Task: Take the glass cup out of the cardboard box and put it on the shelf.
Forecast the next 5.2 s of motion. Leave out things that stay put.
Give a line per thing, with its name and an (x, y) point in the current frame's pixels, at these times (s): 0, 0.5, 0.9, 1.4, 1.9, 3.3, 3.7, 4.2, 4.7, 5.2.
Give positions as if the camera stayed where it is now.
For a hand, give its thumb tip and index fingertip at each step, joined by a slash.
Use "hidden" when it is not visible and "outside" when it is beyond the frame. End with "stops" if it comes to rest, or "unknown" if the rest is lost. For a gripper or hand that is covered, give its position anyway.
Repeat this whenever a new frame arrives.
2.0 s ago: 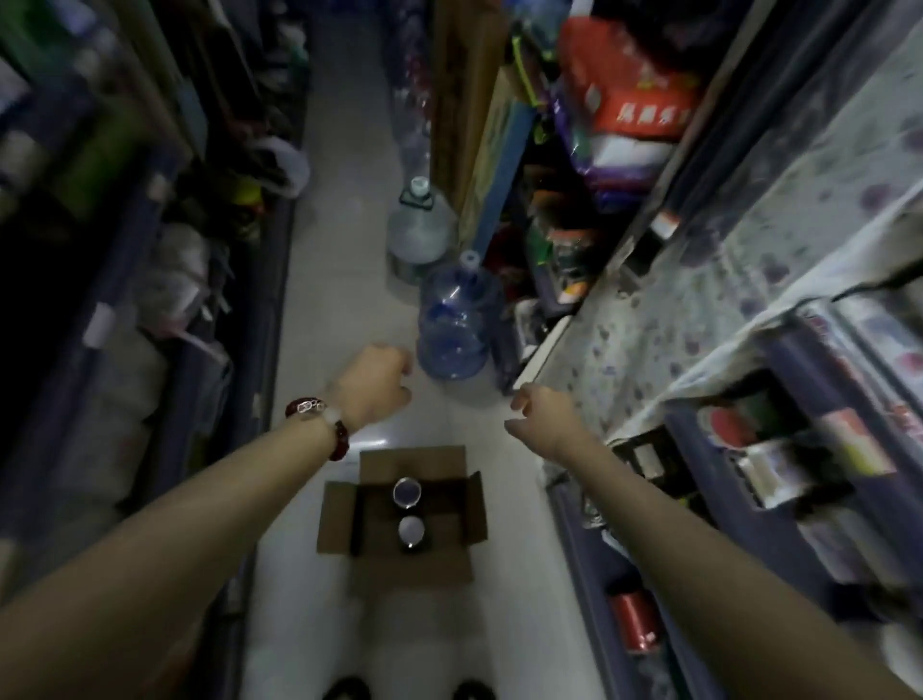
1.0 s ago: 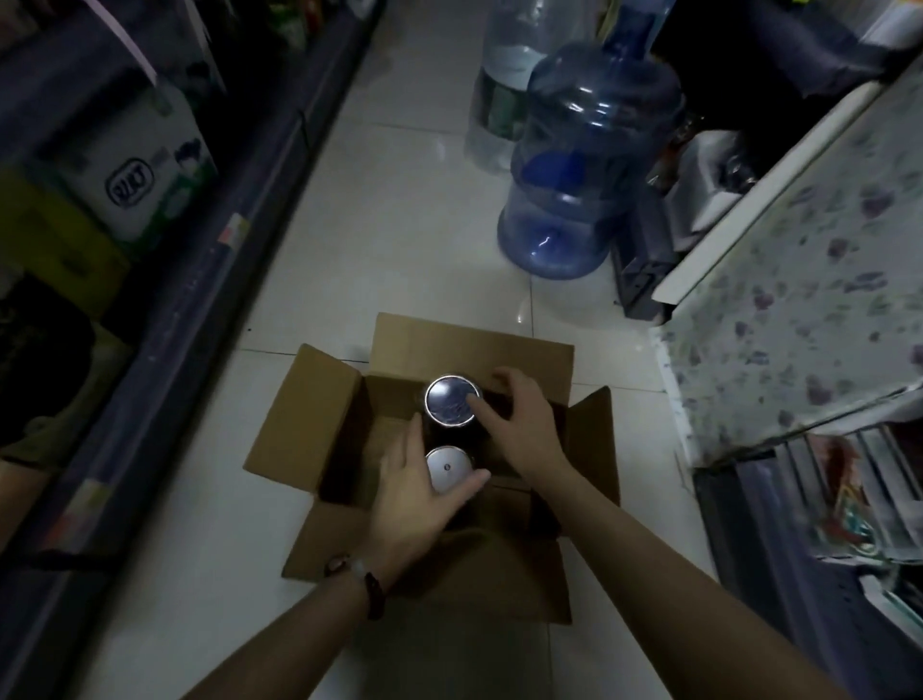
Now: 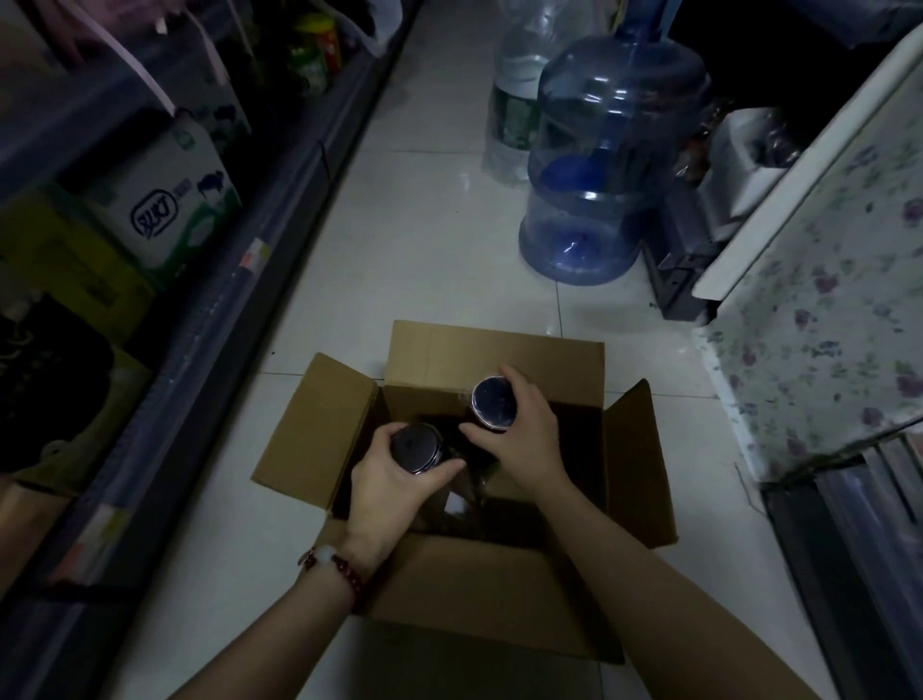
clear glass bottle with silver lid: (430, 466) (451, 352) hidden hidden hidden hidden hidden hidden hidden hidden
dark blue thermos: (492, 417) (558, 354) hidden hidden hidden hidden hidden hidden hidden hidden
left hand: (462, 467)/(415, 425) (490, 363)/(437, 321) unknown
right hand: (460, 427)/(498, 365) (513, 353)/(579, 302) unknown

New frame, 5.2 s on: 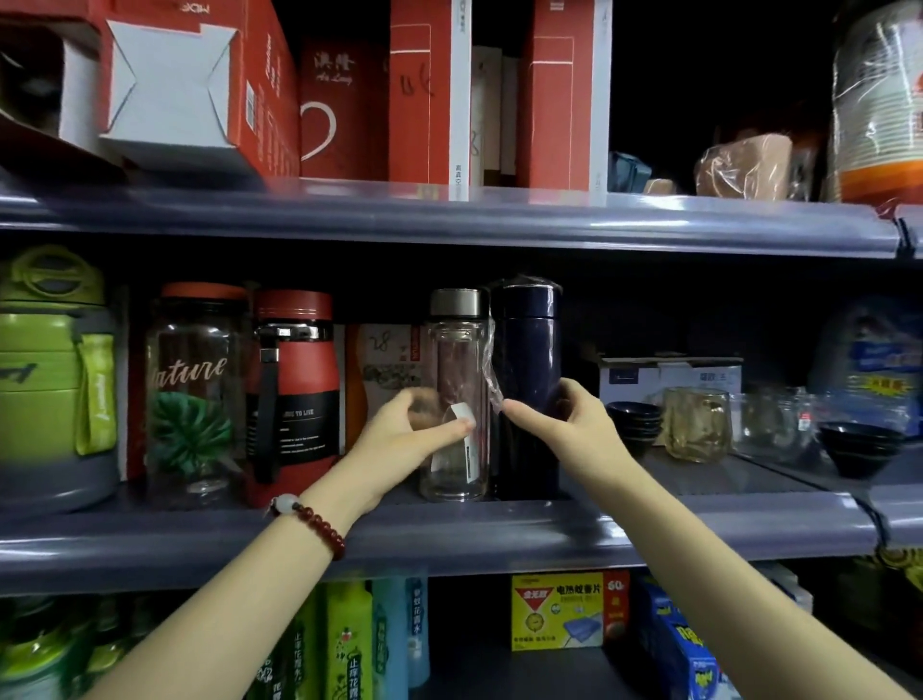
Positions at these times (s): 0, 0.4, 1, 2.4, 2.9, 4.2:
left hand: (479, 420)/(447, 396) (476, 458)/(443, 402) (482, 452)/(436, 401) (487, 465)/(450, 406) (473, 461)/(448, 407) (239, 417)/(228, 400)
right hand: (502, 403)/(520, 391) (514, 445)/(522, 402) (503, 447)/(522, 416) (509, 451)/(530, 413) (515, 461)/(534, 422) (378, 416)/(414, 352)

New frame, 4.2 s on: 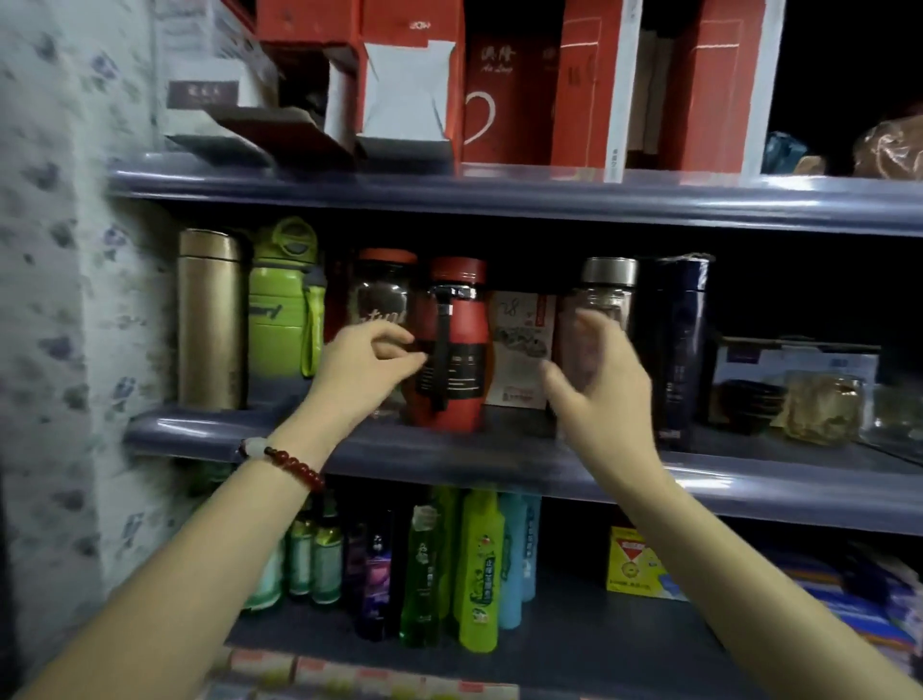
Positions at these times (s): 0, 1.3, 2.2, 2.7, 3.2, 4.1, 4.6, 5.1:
clear leaf-print bottle with orange lid: (381, 318) (386, 337) (395, 338) (405, 338) (420, 339) stops
red bottle with black band: (451, 345) (455, 346) (463, 345) (479, 345) (494, 348) stops
left hand: (428, 353)/(418, 341) (395, 385)/(388, 351) (405, 394)/(383, 343) (411, 396)/(399, 350) (426, 402)/(414, 351) (329, 369)/(330, 355) (194, 366)/(183, 333) (225, 370)/(209, 334)
right hand: (543, 361)/(573, 311) (414, 381)/(479, 356) (421, 389)/(456, 359) (449, 399)/(467, 368) (465, 406)/(480, 376) (483, 394)/(507, 377) (295, 377)/(308, 374) (234, 361)/(305, 346)

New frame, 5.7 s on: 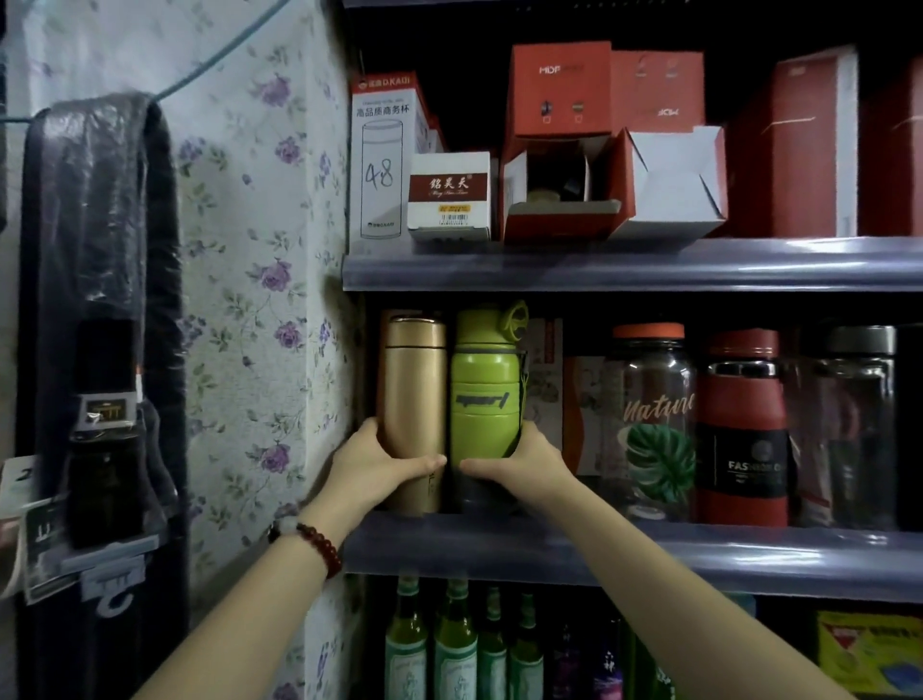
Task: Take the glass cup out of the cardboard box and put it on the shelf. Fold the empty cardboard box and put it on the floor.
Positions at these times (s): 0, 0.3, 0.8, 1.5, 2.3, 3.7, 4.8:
gold thermos: (414, 414) (415, 411) (458, 414) (472, 416) (477, 413) (608, 435) hidden
green sport bottle: (487, 408) (488, 405) (532, 405) (546, 403) (556, 405) (670, 420) hidden
left hand: (448, 462)/(401, 427) (437, 469)/(403, 421) (487, 478)/(442, 421) (498, 487)/(459, 421) (494, 476)/(451, 440) outside unknown
right hand: (458, 463)/(500, 430) (442, 462)/(492, 427) (496, 465)/(540, 431) (501, 471)/(543, 436) (524, 467)/(567, 445) outside unknown

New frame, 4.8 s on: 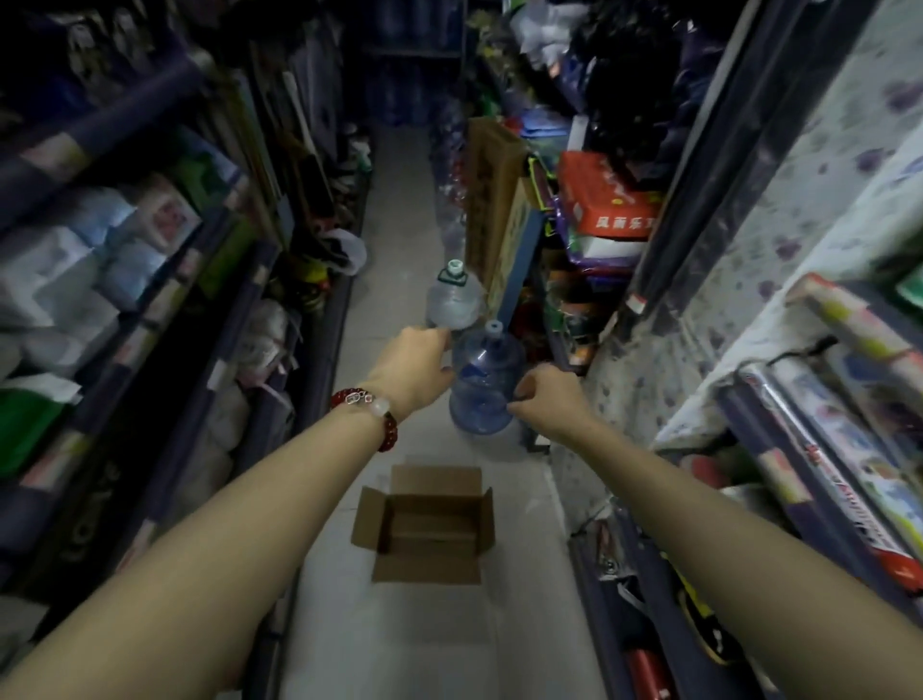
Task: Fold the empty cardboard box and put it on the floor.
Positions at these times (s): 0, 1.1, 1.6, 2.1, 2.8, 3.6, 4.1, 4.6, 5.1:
brown cardboard box: (428, 525) (428, 525) (428, 536) (433, 536) (431, 535) (431, 538) (430, 547) (428, 547) (433, 537)
left hand: (451, 360)/(446, 340) (408, 514)/(405, 501) (370, 520)/(354, 509) (416, 531)/(413, 527) (415, 535)/(413, 526) (416, 536)/(410, 521) (425, 559)/(414, 532) (424, 548)/(412, 514) (425, 525)/(413, 504)
right hand: (514, 407)/(524, 416) (450, 517)/(452, 517) (478, 507)/(482, 490) (462, 513)/(468, 496) (459, 520)/(474, 481) (458, 511)/(465, 483) (453, 530)/(459, 512) (462, 518)/(457, 525) (462, 526)/(459, 524)

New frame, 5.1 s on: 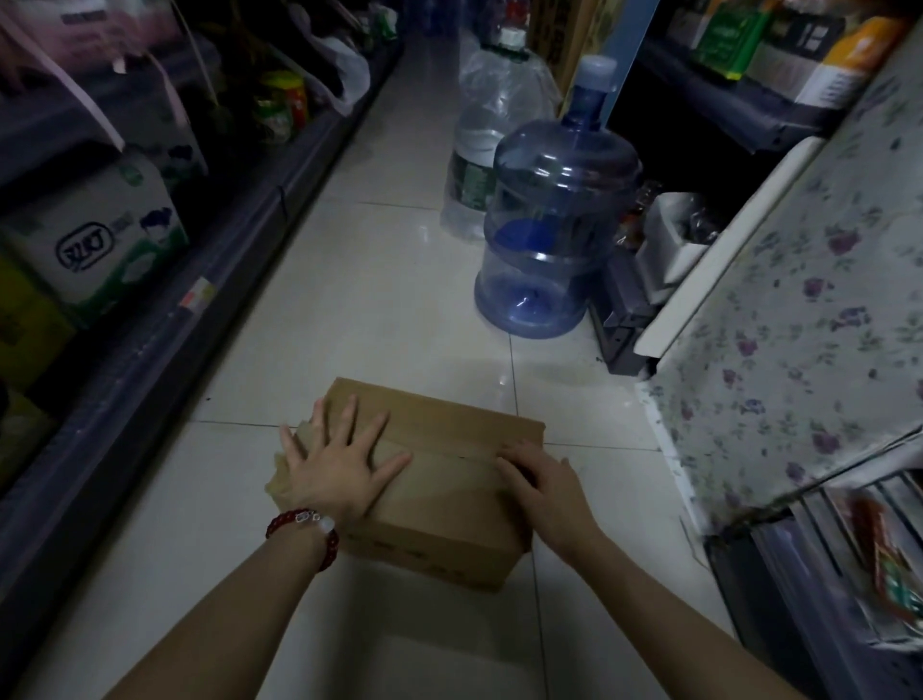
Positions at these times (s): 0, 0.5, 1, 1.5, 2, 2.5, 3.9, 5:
brown cardboard box: (425, 483) (416, 474) (417, 348) hidden hidden outside outside (389, 191)
left hand: (410, 448)/(386, 404) (374, 438)/(352, 405) (328, 308)/(295, 274) unknown
right hand: (500, 461)/(492, 459) (497, 459)/(493, 438) (550, 325)/(537, 305) unknown

